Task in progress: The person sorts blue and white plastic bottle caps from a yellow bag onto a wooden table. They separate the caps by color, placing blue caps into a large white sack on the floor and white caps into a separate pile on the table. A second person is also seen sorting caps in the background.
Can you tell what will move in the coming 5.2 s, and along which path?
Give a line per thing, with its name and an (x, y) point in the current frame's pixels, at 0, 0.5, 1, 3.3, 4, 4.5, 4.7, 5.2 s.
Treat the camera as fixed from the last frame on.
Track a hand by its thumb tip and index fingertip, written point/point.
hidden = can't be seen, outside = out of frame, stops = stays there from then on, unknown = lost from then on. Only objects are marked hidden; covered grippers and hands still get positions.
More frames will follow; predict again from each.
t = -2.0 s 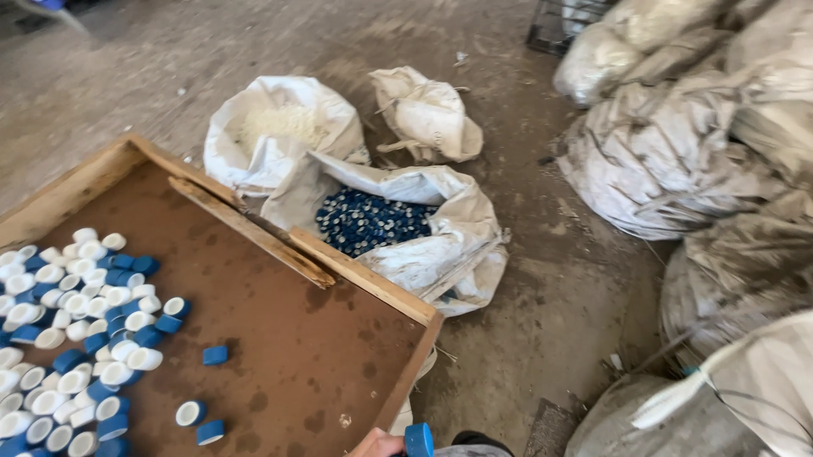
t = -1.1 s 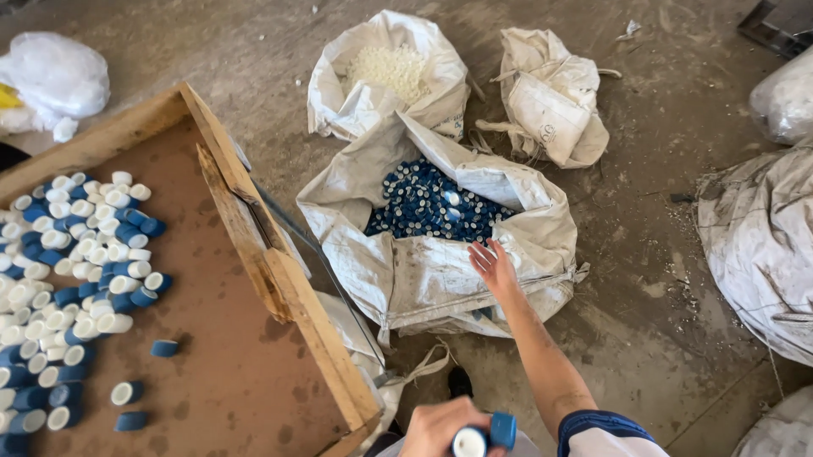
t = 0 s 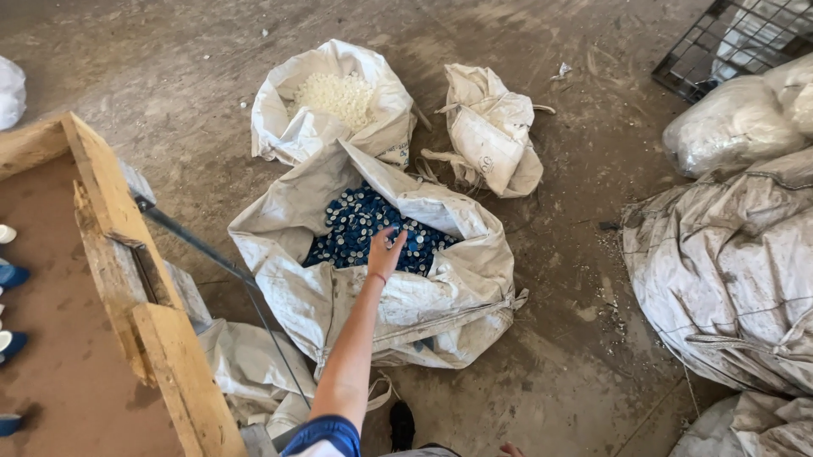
left hand: (412, 235)/(396, 233) outside outside unknown

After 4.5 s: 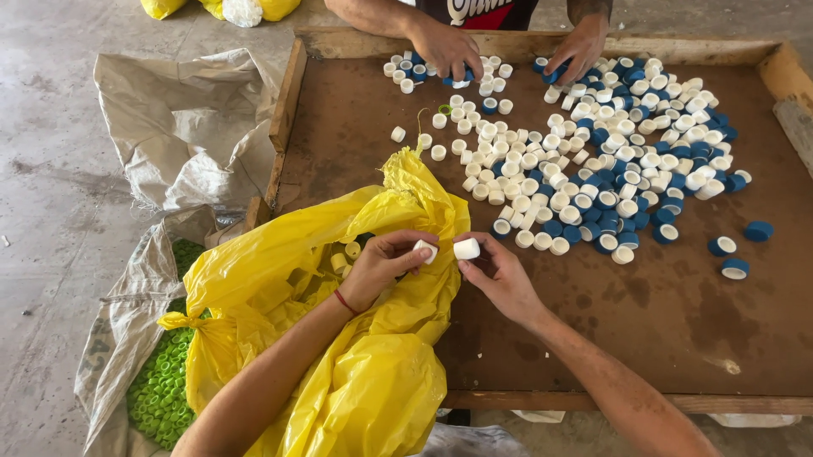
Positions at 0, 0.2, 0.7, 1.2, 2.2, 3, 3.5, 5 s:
white bottle cap: (426, 251) (425, 255) (437, 261) (438, 262) (431, 266) (425, 274) stops
white bottle cap: (466, 249) (464, 256) (457, 265) (456, 264) (452, 264) (449, 267) stops
left hand: (431, 251)/(435, 234) (428, 248)/(441, 231) (444, 272)/(447, 245) (446, 277)/(448, 245) (438, 279)/(442, 246) (433, 279)/(438, 253) stops
right hand: (463, 264)/(457, 243) (464, 270)/(456, 258) (451, 279)/(452, 266) (451, 276)/(452, 262) (447, 278)/(445, 268) (447, 280)/(446, 253) (449, 288)/(448, 257) (451, 289)/(451, 262)

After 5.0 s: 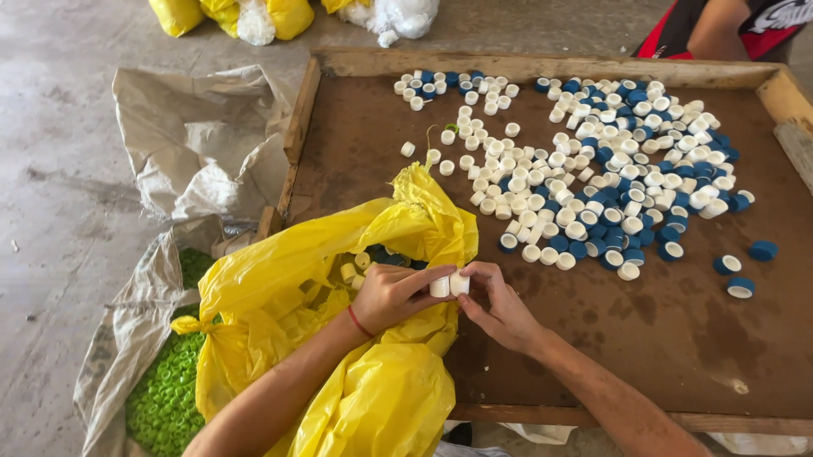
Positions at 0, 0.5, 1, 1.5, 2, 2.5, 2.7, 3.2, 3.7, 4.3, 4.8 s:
white bottle cap: (440, 287) (437, 282) (438, 282) (439, 282) (439, 271) (437, 270) (441, 272) (441, 272) (443, 274) (444, 274) (446, 269)
white bottle cap: (460, 283) (468, 271) (503, 258) (510, 252) (504, 254) (492, 255) (490, 256) (491, 260) (496, 264) (494, 265) (520, 254)
left hand: (448, 293)/(452, 265) (445, 291)/(450, 264) (449, 292)/(453, 267) (447, 294)/(452, 270) (443, 283)/(449, 254) (440, 278)/(445, 253) stops
right hand: (462, 299)/(463, 273) (472, 272)/(464, 259) (505, 242)/(500, 255) (514, 239)/(505, 243) (508, 242)/(499, 243) (499, 244)/(489, 244) (498, 245)/(487, 246) (495, 245)/(488, 250) (500, 242)/(488, 254) (499, 246)/(489, 253) (527, 232)/(515, 251)

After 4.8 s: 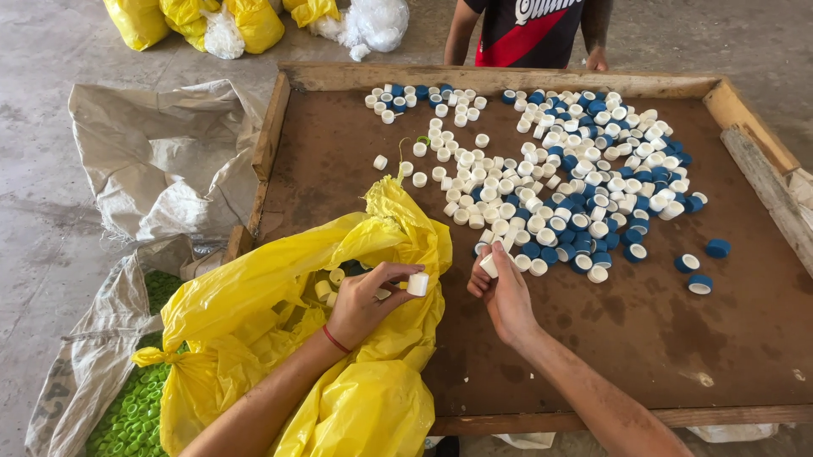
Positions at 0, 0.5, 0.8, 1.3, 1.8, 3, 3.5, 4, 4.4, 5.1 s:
white bottle cap: (418, 284) (411, 276) (404, 262) (386, 266) (395, 279) (399, 283) (401, 287) (402, 297) (403, 293) (400, 290)
white bottle cap: (490, 265) (484, 253) (468, 260) (519, 225) (511, 243) (454, 276) (458, 269) (449, 277) (448, 278) (455, 287)
left hand: (415, 292)/(415, 271) (414, 288)/(406, 265) (401, 269)/(403, 254) (401, 269)/(408, 253) (413, 285)/(414, 268) (414, 292)/(411, 253) (413, 294)/(414, 258) (417, 301)/(417, 286) (411, 294)/(417, 271) (409, 296)/(414, 286)
right hand: (496, 243)/(485, 263) (489, 247)/(478, 242) (455, 272)/(465, 245) (512, 233)/(520, 212) (496, 251)/(507, 230) (444, 290)/(444, 267) (452, 285)/(466, 262) (443, 295)/(454, 268) (443, 295)/(451, 270) (446, 293)/(438, 282)

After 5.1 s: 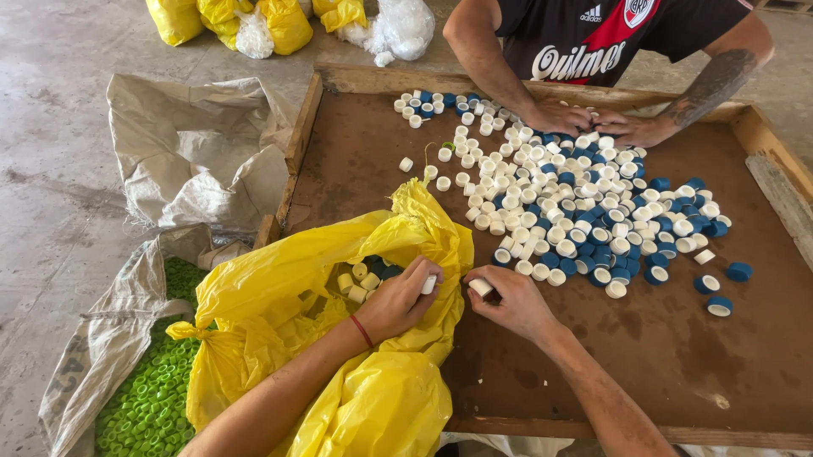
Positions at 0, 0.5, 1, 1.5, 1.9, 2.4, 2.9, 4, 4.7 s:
left hand: (436, 291)/(443, 281) (446, 303)/(439, 279) (448, 302)/(448, 277) (442, 301)/(419, 280) (447, 302)/(431, 280) (449, 304)/(446, 287) (446, 300)/(430, 277) (454, 303)/(447, 258) (446, 317)/(450, 271)
right hand: (471, 292)/(464, 281) (468, 293)/(466, 271) (469, 289)/(472, 263) (471, 288)/(487, 268) (467, 292)/(472, 272) (465, 297)/(465, 273) (472, 290)/(487, 268) (474, 288)/(490, 267) (474, 288)/(472, 265)

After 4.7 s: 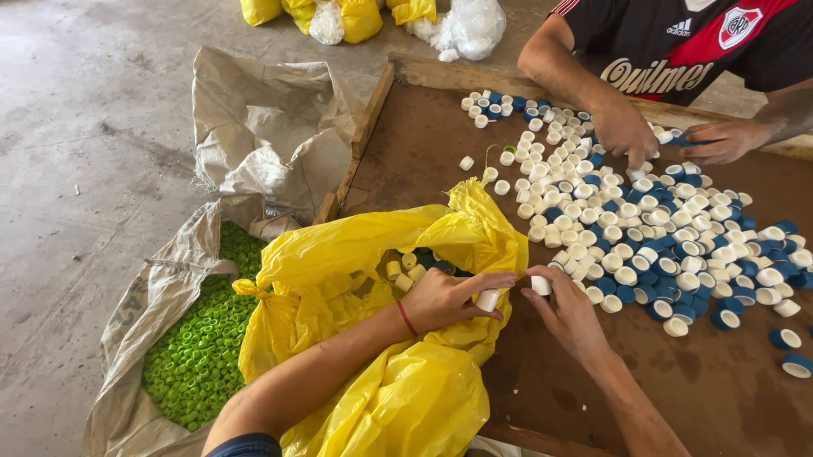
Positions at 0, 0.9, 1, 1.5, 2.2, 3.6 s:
white bottle cap: (488, 298) (487, 296) (488, 295) (495, 315) (488, 323) (517, 302)
white bottle cap: (541, 284) (512, 300) (505, 302) (509, 323) (508, 333) (522, 316)
left hand: (497, 318)/(509, 272) (504, 314)/(510, 277) (506, 313)/(511, 270) (507, 348)/(528, 291) (405, 249)/(418, 236) unknown
right hand: (525, 295)/(527, 271) (513, 298)/(509, 288) (507, 304)/(497, 282) (490, 321)/(484, 321) (486, 340)/(487, 321) (515, 318)/(506, 305)

